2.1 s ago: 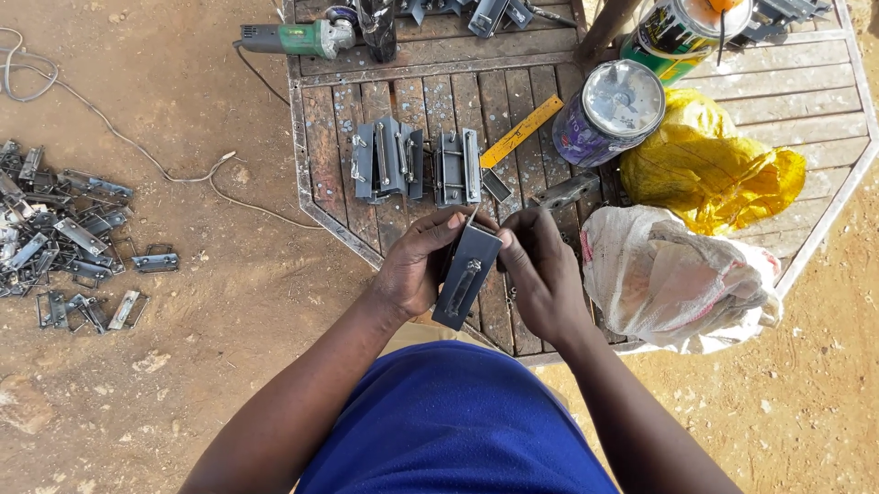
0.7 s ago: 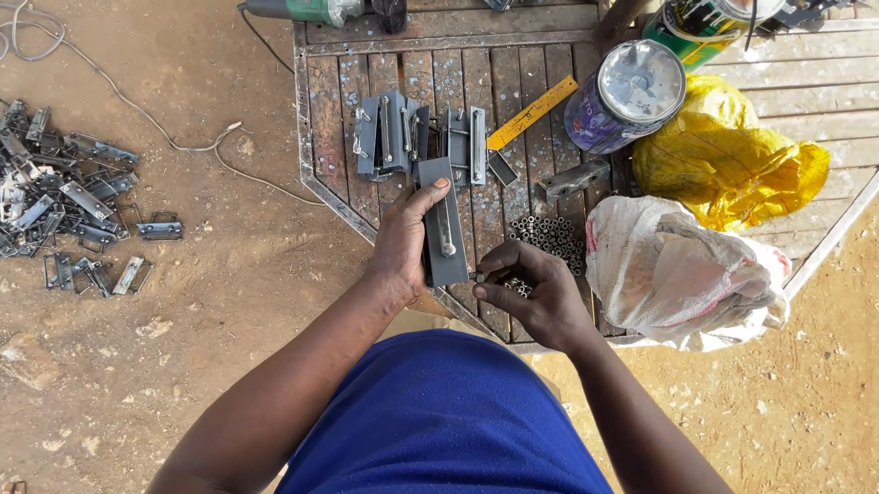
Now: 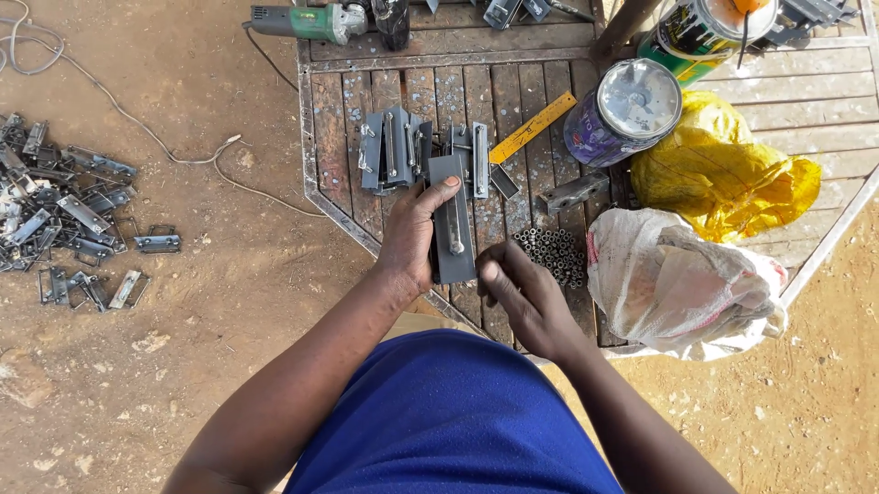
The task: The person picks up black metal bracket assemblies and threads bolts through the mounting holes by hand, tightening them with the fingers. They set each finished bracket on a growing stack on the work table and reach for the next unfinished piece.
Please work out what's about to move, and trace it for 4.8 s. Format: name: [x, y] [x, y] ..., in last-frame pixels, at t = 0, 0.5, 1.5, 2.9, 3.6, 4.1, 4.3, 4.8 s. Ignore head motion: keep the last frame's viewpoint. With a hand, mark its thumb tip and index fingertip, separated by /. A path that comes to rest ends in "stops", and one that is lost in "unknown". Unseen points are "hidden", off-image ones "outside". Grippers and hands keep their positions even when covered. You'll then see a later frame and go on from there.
black metal bracket with bolts: [450, 220] [454, 225] [488, 257] [425, 256] [413, 236] stops
black metal bracket with bolts: [371, 151] [371, 151] [371, 151] [371, 151] [373, 152] [363, 150] [370, 137] [441, 169]
small steel hex nut: [482, 279] [481, 283] [521, 314] hidden hidden hidden hidden hidden
left hand: [458, 175]/[452, 178] [462, 185]/[458, 191] [501, 225]/[494, 234] [439, 248]/[419, 235] [385, 142]/[368, 140] [367, 143]/[347, 137] [381, 123]/[371, 114] [460, 168]/[448, 143]
right hand: [486, 266]/[475, 275] [487, 277]/[482, 279] [541, 305]/[525, 340] [473, 272]/[474, 293] [456, 255]/[458, 267] [449, 246]/[453, 255] [446, 217]/[448, 222] [432, 204]/[460, 171]

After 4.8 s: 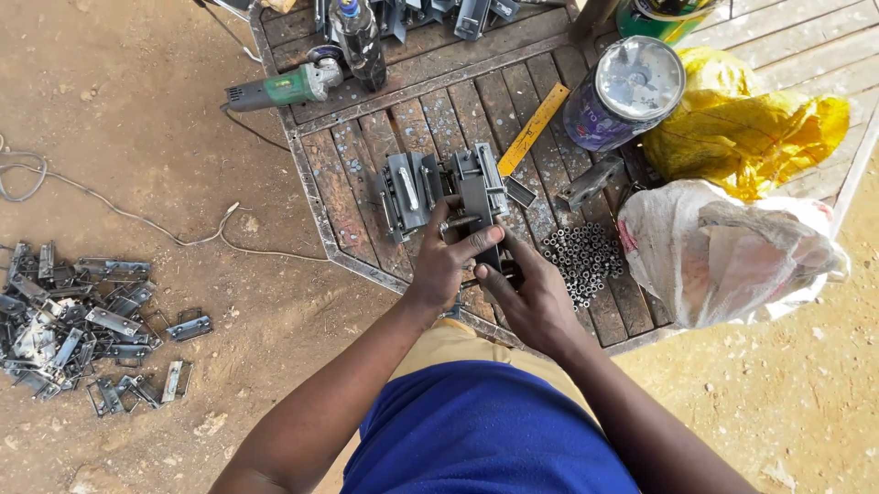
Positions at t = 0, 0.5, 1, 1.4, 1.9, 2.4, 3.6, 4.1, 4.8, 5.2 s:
black metal bracket with bolts: [477, 226] [511, 255] [534, 286] [520, 299] [513, 303] [517, 304] [546, 292] [542, 289] stops
left hand: [502, 230]/[476, 200] [491, 206]/[525, 214] [516, 220]/[528, 237] [529, 267]/[523, 275] [525, 271]/[520, 278] [527, 273]/[520, 281] [575, 265]/[568, 272] [569, 265]/[565, 276] stops
right hand: [481, 270]/[497, 225] [518, 283]/[508, 249] [598, 278]/[594, 270] [587, 315]/[598, 304] [571, 306]/[589, 299] [580, 304]/[591, 301] [592, 273]/[597, 262] [584, 261]/[572, 263] [579, 276]/[565, 272] [577, 256]/[591, 300]

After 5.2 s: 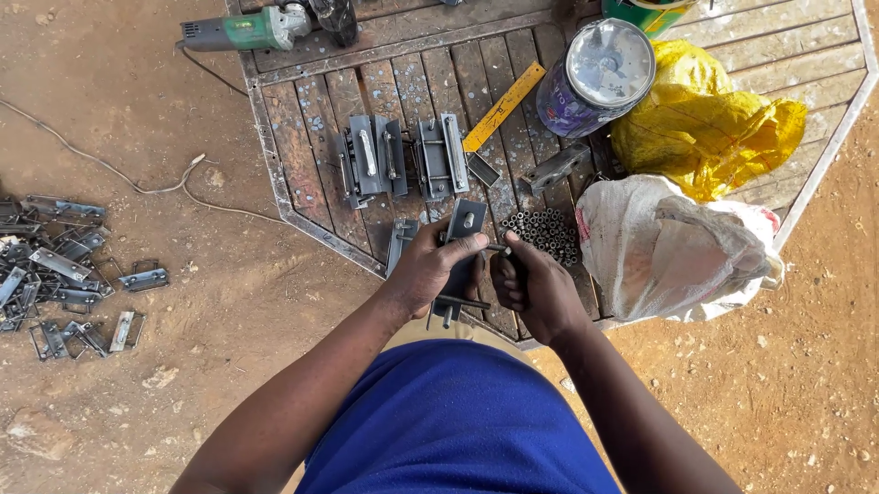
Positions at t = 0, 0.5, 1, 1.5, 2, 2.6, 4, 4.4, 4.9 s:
black metal bracket with bolts: [459, 258] [457, 264] [455, 270] [451, 270] [448, 271] [449, 273] [458, 279] [462, 279] [479, 289]
small steel hex nut: [507, 251] [501, 253] [501, 252] [497, 254] [498, 258] [496, 260] [490, 244] [490, 241] [506, 249]
small steel hex nut: hidden hidden hidden hidden hidden hidden hidden [541, 289] [530, 306]
left hand: [490, 236]/[488, 246] [487, 242]/[485, 251] [479, 245]/[484, 250] [479, 247]/[480, 251] [477, 244]/[481, 254] [475, 250]/[482, 258] [471, 248]/[463, 239] [496, 281]/[466, 248] [483, 256]/[476, 249]
right hand: [505, 231]/[513, 275] [508, 233]/[507, 254] [510, 250]/[505, 242] [499, 259]/[493, 252] [493, 272]/[499, 250] [508, 232]/[490, 286] [531, 279]/[518, 259] [532, 299]/[519, 272] [537, 297]/[523, 289]

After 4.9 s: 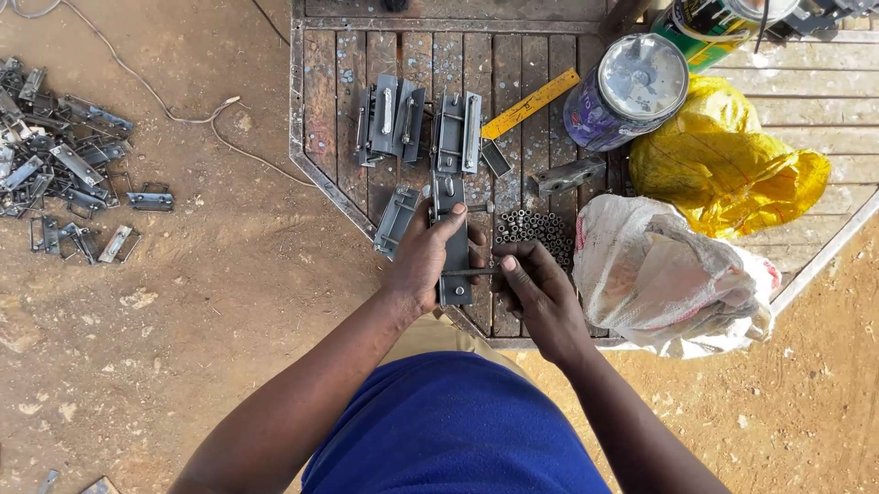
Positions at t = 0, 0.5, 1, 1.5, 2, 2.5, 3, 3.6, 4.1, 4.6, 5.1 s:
black metal bracket with bolts: [453, 242] [441, 229] [391, 191] [383, 172] [414, 158] [420, 158] [416, 169] [417, 186] [405, 193] [408, 188] [397, 188]
small steel hex nut: [489, 207] [476, 195] [432, 163] [427, 152] [462, 141] [468, 135] [465, 155] hidden hidden hidden hidden
small steel hex nut: [500, 270] [487, 258] [429, 228] [407, 213] [442, 208] [446, 203] [442, 226] hidden hidden hidden hidden
left hand: [463, 206]/[460, 204] [443, 183]/[447, 191] [392, 142]/[404, 149] [397, 130]/[408, 137] [432, 120]/[442, 128] [434, 117]/[448, 122] [436, 134]/[447, 141] [410, 138]/[429, 143] [393, 137]/[406, 149] [423, 117]/[432, 148] [415, 116]/[431, 138]
right hand: [508, 261]/[497, 253] [492, 261]/[481, 246] [430, 233]/[435, 225] [401, 218]/[410, 207] [453, 195]/[433, 239] [434, 215]/[450, 195] [474, 189]/[442, 230] [504, 305]/[515, 301] [508, 266]/[518, 264] [454, 173]/[470, 161] [461, 150]/[446, 181]

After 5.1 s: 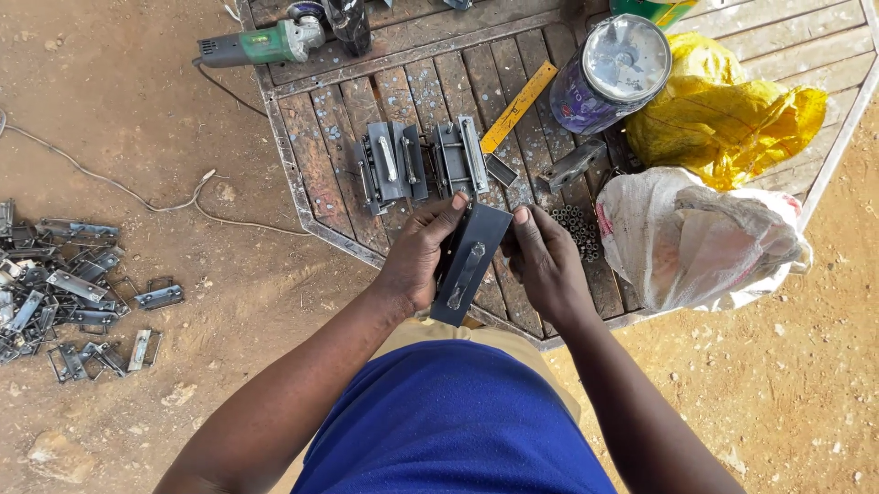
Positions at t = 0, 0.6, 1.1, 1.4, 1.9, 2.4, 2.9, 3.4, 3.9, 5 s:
black metal bracket with bolts: [468, 265] [467, 265] [462, 262] [459, 262] [459, 265] [450, 234] [442, 232] [443, 232] [444, 231] [446, 220]
left hand: [469, 195]/[485, 207] [459, 195]/[478, 210] [452, 192]/[473, 210] [450, 192]/[473, 210] [450, 193]/[472, 212] [411, 197]/[430, 194] [438, 188]/[440, 193] [440, 187]/[439, 189] [444, 184]/[443, 190] [449, 177]/[446, 186]
right hand: [518, 211]/[510, 243] [528, 202]/[506, 258] [510, 247]/[513, 216] [500, 252]/[499, 229] [506, 244]/[509, 214] [507, 286]/[502, 249] [486, 277]/[481, 259] [481, 284]/[470, 268] [478, 281]/[467, 275] [475, 279]/[470, 263]

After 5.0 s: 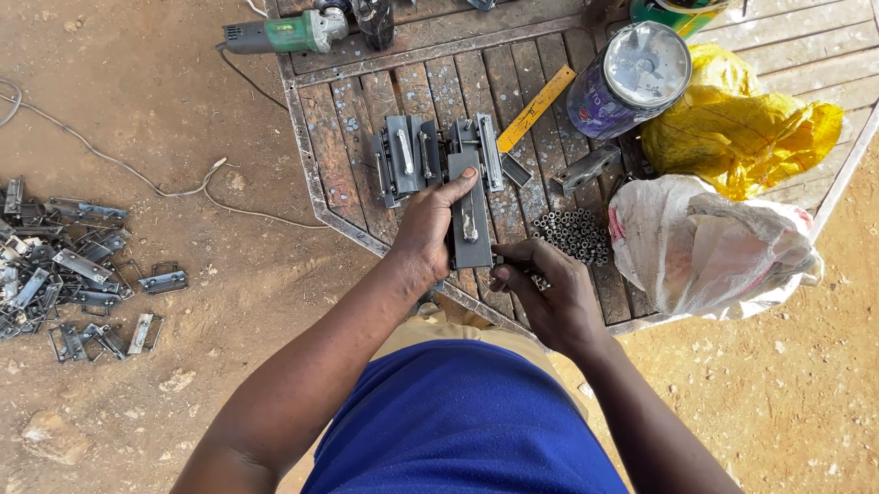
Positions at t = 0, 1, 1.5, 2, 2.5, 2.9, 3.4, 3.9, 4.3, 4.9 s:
black metal bracket with bolts: [468, 210] [476, 216] [471, 214] [477, 218] [472, 214] [471, 212] [475, 217] [477, 218] [486, 234] [465, 260]
left hand: [476, 167]/[469, 177] [488, 171]/[479, 173] [483, 170]/[478, 170] [491, 177]/[486, 177] [481, 171]/[474, 174] [482, 175]/[480, 184] [488, 182]/[485, 191] [495, 183]/[490, 194] [504, 197]/[486, 187] [477, 202]/[466, 199]
right hand: [499, 268]/[495, 252] [501, 251]/[503, 301] [497, 252]/[495, 300] [513, 249]/[497, 295] [484, 292]/[494, 267] [494, 276]/[492, 261] [503, 265]/[500, 277] [518, 250]/[506, 279] [512, 238]/[507, 223] [463, 271]/[482, 268]

